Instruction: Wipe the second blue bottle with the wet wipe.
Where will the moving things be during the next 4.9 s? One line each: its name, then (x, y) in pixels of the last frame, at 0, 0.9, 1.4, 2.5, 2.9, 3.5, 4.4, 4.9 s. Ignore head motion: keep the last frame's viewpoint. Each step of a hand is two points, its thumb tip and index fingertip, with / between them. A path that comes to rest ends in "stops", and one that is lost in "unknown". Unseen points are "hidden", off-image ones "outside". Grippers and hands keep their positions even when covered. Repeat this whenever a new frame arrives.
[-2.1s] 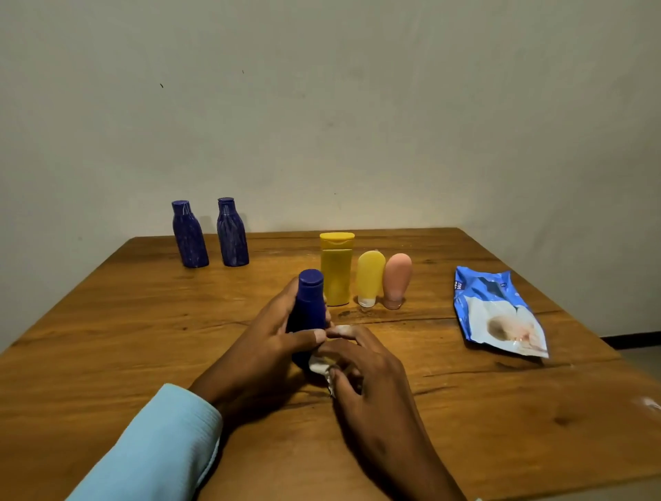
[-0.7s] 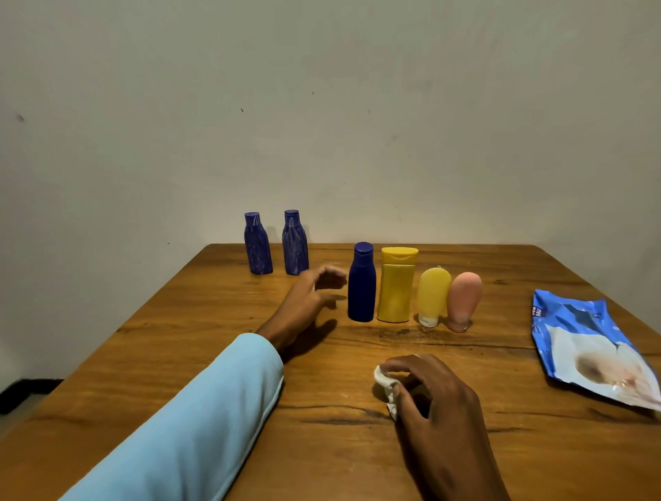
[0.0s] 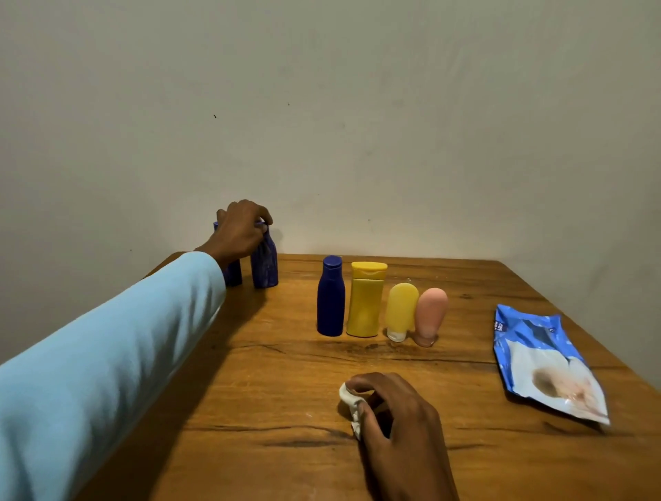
white-streaked blue bottle: (263, 257) (333, 460) (325, 471) (304, 473) (311, 472) (336, 479) (360, 500) (357, 500)
white wet wipe: (352, 405) (392, 395) (367, 391) (353, 396) (368, 394) (362, 392) (360, 404) (366, 418)
left hand: (254, 223)/(264, 224) (359, 358)/(362, 377) (361, 366)/(364, 381) (371, 371)/(362, 390) (366, 369)/(359, 385) (362, 372)/(355, 386) (367, 393)/(362, 410) (371, 390)/(356, 413)
right hand: (357, 403)/(342, 387) (401, 394)/(392, 367) (366, 430)/(349, 387) (360, 426)/(335, 390) (378, 415)/(356, 379) (374, 427)/(348, 388) (375, 400)/(349, 396) (384, 412)/(353, 410)

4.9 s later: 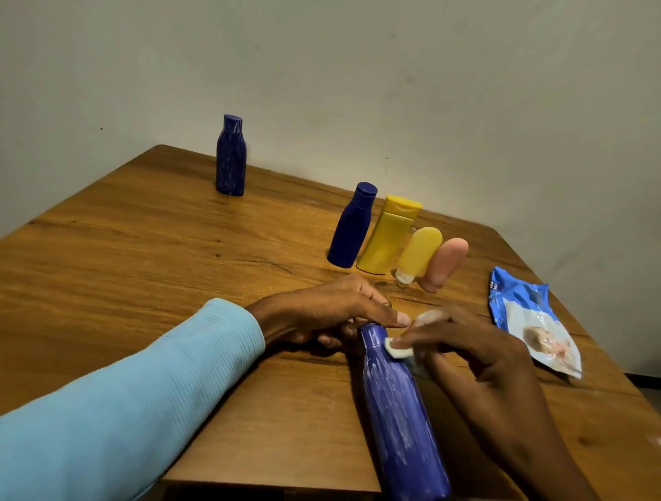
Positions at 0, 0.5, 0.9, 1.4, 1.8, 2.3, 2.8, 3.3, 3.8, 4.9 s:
white-streaked blue bottle: (401, 415) (403, 413) (380, 418) (381, 424) (380, 429) (378, 431) (378, 432) (378, 433) (377, 434) (372, 432)
white wet wipe: (405, 346) (394, 330) (407, 339) (403, 346) (365, 341) (382, 334) (382, 348) (395, 357) (370, 348) (383, 360)
left hand: (399, 322)/(381, 341) (400, 313)/(392, 337) (392, 323)/(382, 346) (394, 327)/(376, 350) (377, 331)/(368, 348) (383, 336)/(369, 349) (391, 332)/(369, 351) (394, 332)/(371, 348) (374, 330)/(368, 346) (392, 332)/(374, 356)
right hand: (419, 343)/(398, 337) (404, 349)/(387, 319) (416, 339)/(395, 325) (418, 357)/(392, 341) (371, 397)/(350, 358) (395, 352)/(367, 336) (395, 363)/(368, 352) (411, 373)/(383, 361) (385, 368)/(354, 346) (398, 373)/(374, 347)

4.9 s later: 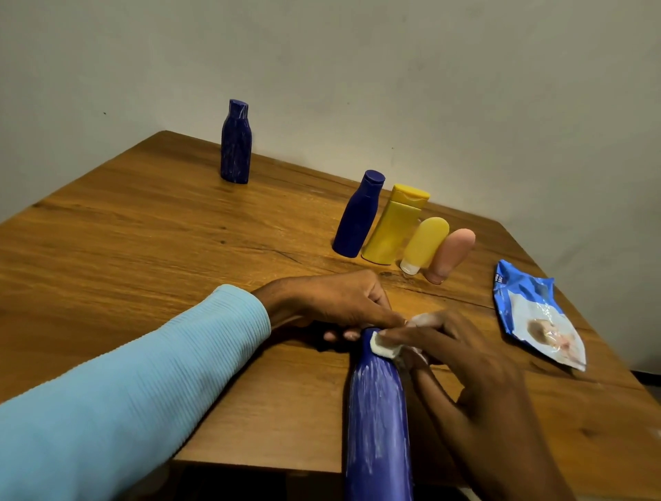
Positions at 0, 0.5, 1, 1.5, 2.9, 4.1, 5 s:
white-streaked blue bottle: (377, 418) (375, 421) (376, 422) (368, 421) (374, 437) (370, 443) (380, 435)
white wet wipe: (390, 347) (381, 347) (404, 360) (420, 373) (392, 377) (374, 384) (438, 422)
left hand: (398, 321)/(380, 345) (397, 323)/(383, 346) (403, 327)/(380, 344) (402, 331)/(376, 339) (377, 336)/(386, 346) stops
right hand: (405, 361)/(383, 334) (395, 359)/(368, 343) (418, 367)/(393, 354) (431, 369)/(412, 362) (407, 386)/(384, 371) (389, 389)/(358, 377) (460, 414)/(437, 416)

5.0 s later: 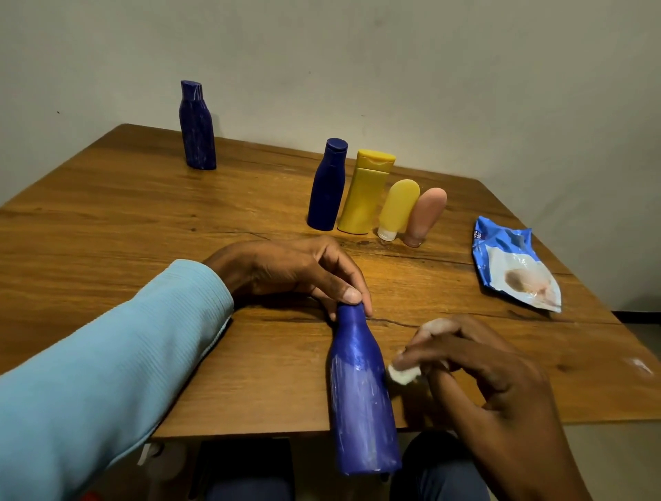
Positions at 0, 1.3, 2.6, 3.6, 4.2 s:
white-streaked blue bottle: (362, 393) (368, 385) (374, 395) (357, 402) (371, 405)
white wet wipe: (407, 371) (407, 356) (394, 315) (366, 315) (366, 313)
left hand: (354, 297)/(363, 306) (343, 296)/(368, 294) (363, 302)/(368, 301) (344, 311)/(352, 298) (345, 311)/(369, 308)
right hand: (429, 362)/(403, 366) (417, 344)/(401, 339) (406, 314)/(389, 303) (380, 330)/(361, 305) (378, 324)/(355, 298)

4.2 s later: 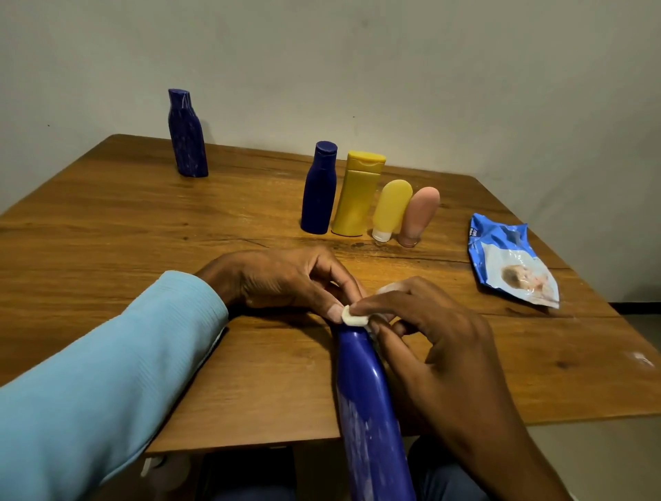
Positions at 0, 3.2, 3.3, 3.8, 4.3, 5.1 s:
white-streaked blue bottle: (368, 410) (371, 409) (373, 409) (371, 409) (364, 405) (390, 395)
white wet wipe: (358, 318) (387, 320) (382, 325) (363, 321) (365, 315) (384, 308)
left hand: (339, 316)/(363, 312) (334, 332)/(356, 313) (336, 328)/(352, 309) (338, 330)/(365, 310) (344, 314)/(367, 301) (334, 322)/(380, 292)
right hand: (372, 329)/(347, 304) (404, 339)/(378, 315) (396, 338)/(375, 313) (381, 327)/(355, 307) (376, 323)/(357, 302) (392, 322)/(378, 300)

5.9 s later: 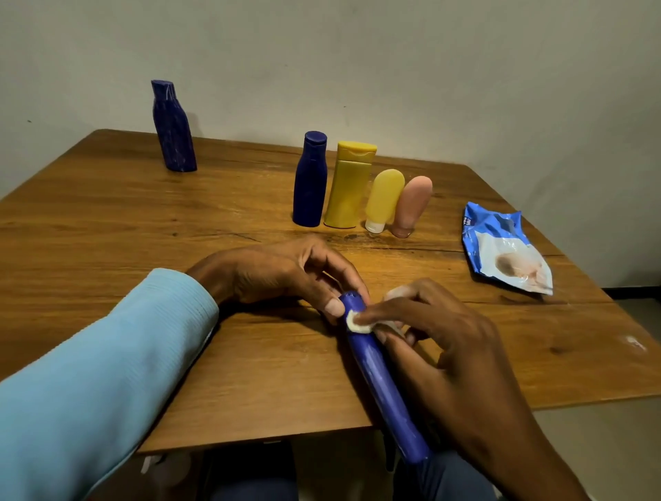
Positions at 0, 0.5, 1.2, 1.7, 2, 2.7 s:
white-streaked blue bottle: (381, 377) (380, 373) (367, 375) stops
white wet wipe: (364, 323) (369, 328) (396, 394) (384, 370) (441, 404) (442, 418)
right hand: (379, 337)/(355, 323) (383, 334)/(364, 321) (407, 379)/(386, 388) (398, 376)/(378, 371) (458, 407)/(439, 400) (457, 428)/(441, 410)

